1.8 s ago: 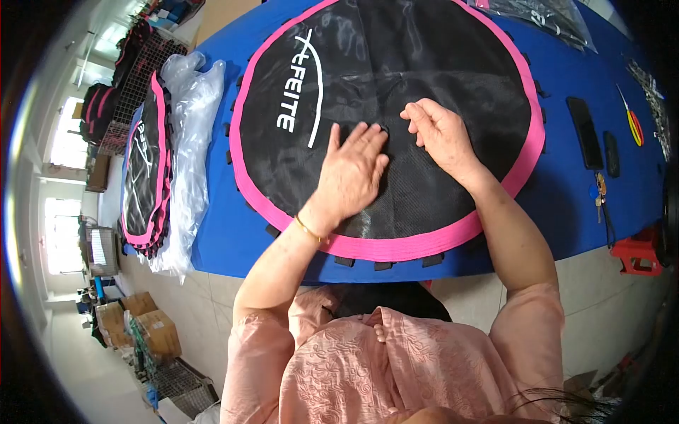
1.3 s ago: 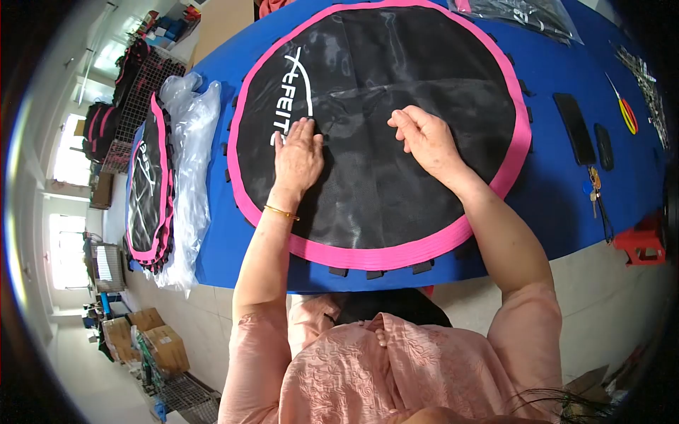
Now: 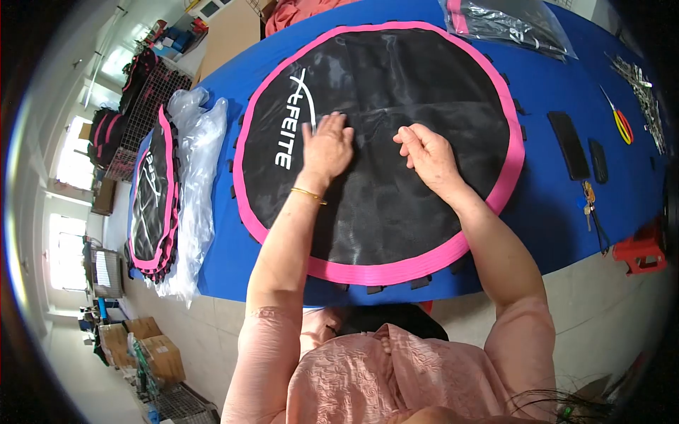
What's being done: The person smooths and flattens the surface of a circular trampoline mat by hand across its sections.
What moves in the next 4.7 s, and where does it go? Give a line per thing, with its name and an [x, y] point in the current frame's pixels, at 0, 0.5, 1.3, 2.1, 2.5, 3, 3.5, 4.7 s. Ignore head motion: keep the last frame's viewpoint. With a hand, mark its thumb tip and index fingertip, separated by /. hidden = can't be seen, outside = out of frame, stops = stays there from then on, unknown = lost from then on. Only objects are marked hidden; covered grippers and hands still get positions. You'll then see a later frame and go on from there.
small black oval plastic piece: hidden hidden hidden [392, 233] [370, 194] [391, 248] [387, 200] [383, 199]
left hand: [348, 129]/[340, 115] [362, 129]/[354, 114] [359, 177]/[354, 153] [387, 264]/[390, 235] [367, 227]/[366, 201] [380, 280]/[383, 253] [381, 228]/[383, 207] [376, 334]/[414, 302]
right hand: [400, 129]/[397, 142] [401, 128]/[396, 141] [408, 122]/[401, 133] [412, 119]/[404, 132] unknown

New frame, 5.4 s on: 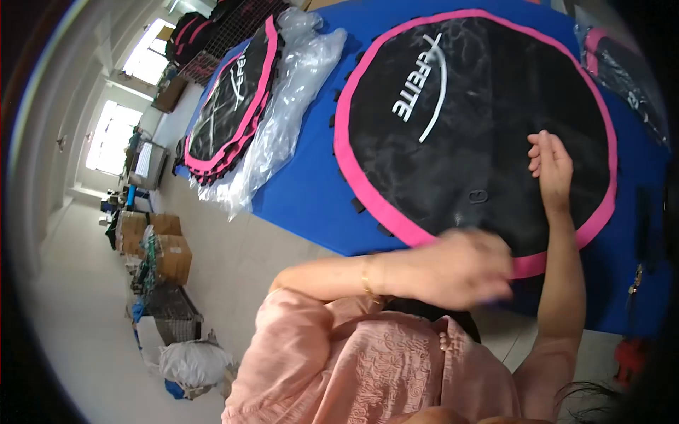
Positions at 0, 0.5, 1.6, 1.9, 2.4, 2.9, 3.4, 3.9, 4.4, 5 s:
left hand: [494, 291]/[496, 277] [364, 142]/[342, 122] [354, 105]/[339, 88] [384, 208]/[384, 179] [402, 251]/[402, 221] stops
right hand: [543, 133]/[529, 138] [533, 141]/[525, 143] [549, 227]/[568, 207] [465, 159]/[461, 136] [408, 151]/[392, 122] [430, 140]/[414, 110] [478, 102]/[468, 75] [441, 106]/[434, 83] [409, 136]/[397, 111] [530, 103]/[530, 79]

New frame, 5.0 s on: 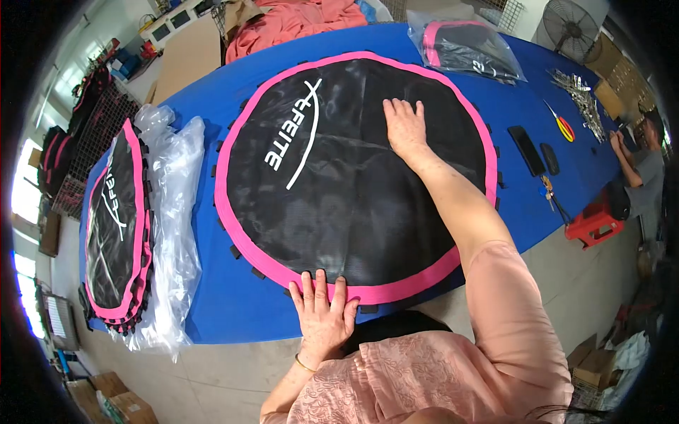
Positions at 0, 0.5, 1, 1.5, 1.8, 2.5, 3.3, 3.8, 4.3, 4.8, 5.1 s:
left hand: [356, 300]/[341, 280] [356, 299]/[339, 278] [355, 299]/[338, 280] [357, 299]/[340, 280] [356, 299]/[339, 278] [348, 294]/[354, 269] [367, 360]/[406, 360] [321, 391]/[332, 387] [263, 398]/[272, 375] outside outside/[286, 416]
right hand: [392, 120]/[386, 100] [348, 188]/[330, 168] [421, 151]/[408, 128] [349, 163]/[335, 144] [317, 240]/[293, 223] [418, 179]/[403, 159] stops

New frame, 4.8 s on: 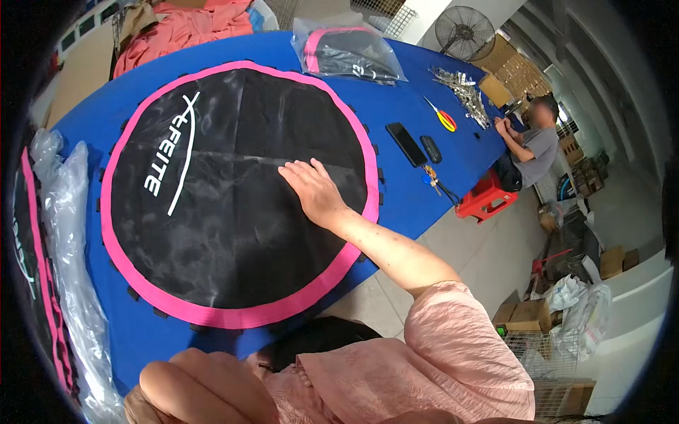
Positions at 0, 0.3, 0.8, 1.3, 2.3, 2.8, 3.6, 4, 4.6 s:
left hand: outside outside [249, 322]/[243, 296] [239, 321]/[209, 304] [247, 322]/[211, 304] [247, 322]/[210, 304] [290, 422]/[267, 387] outside/[272, 414] outside/[302, 389]

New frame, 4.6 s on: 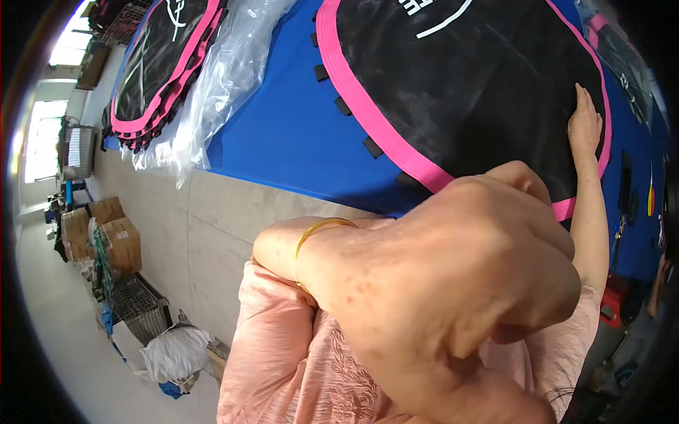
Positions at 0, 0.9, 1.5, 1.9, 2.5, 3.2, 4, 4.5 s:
left hand: outside/[534, 312] [511, 393]/[519, 275] [436, 184]/[431, 152] stops
right hand: [583, 109]/[578, 82] [582, 110]/[578, 83] [548, 102]/[540, 73] [470, 62]/[457, 33] [399, 57]/[385, 31] unknown

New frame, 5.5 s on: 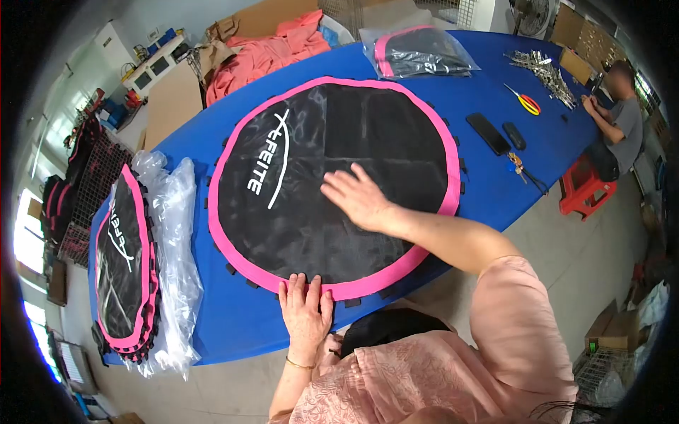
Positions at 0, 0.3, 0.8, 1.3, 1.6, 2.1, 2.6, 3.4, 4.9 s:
right hand: [342, 201]/[325, 186] [368, 148]/[354, 130] [309, 159]/[300, 145] [330, 192]/[315, 175] [370, 157]/[358, 141] [348, 135]/[337, 123] [335, 171]/[322, 156] [393, 141]/[373, 132] [341, 193]/[320, 187]

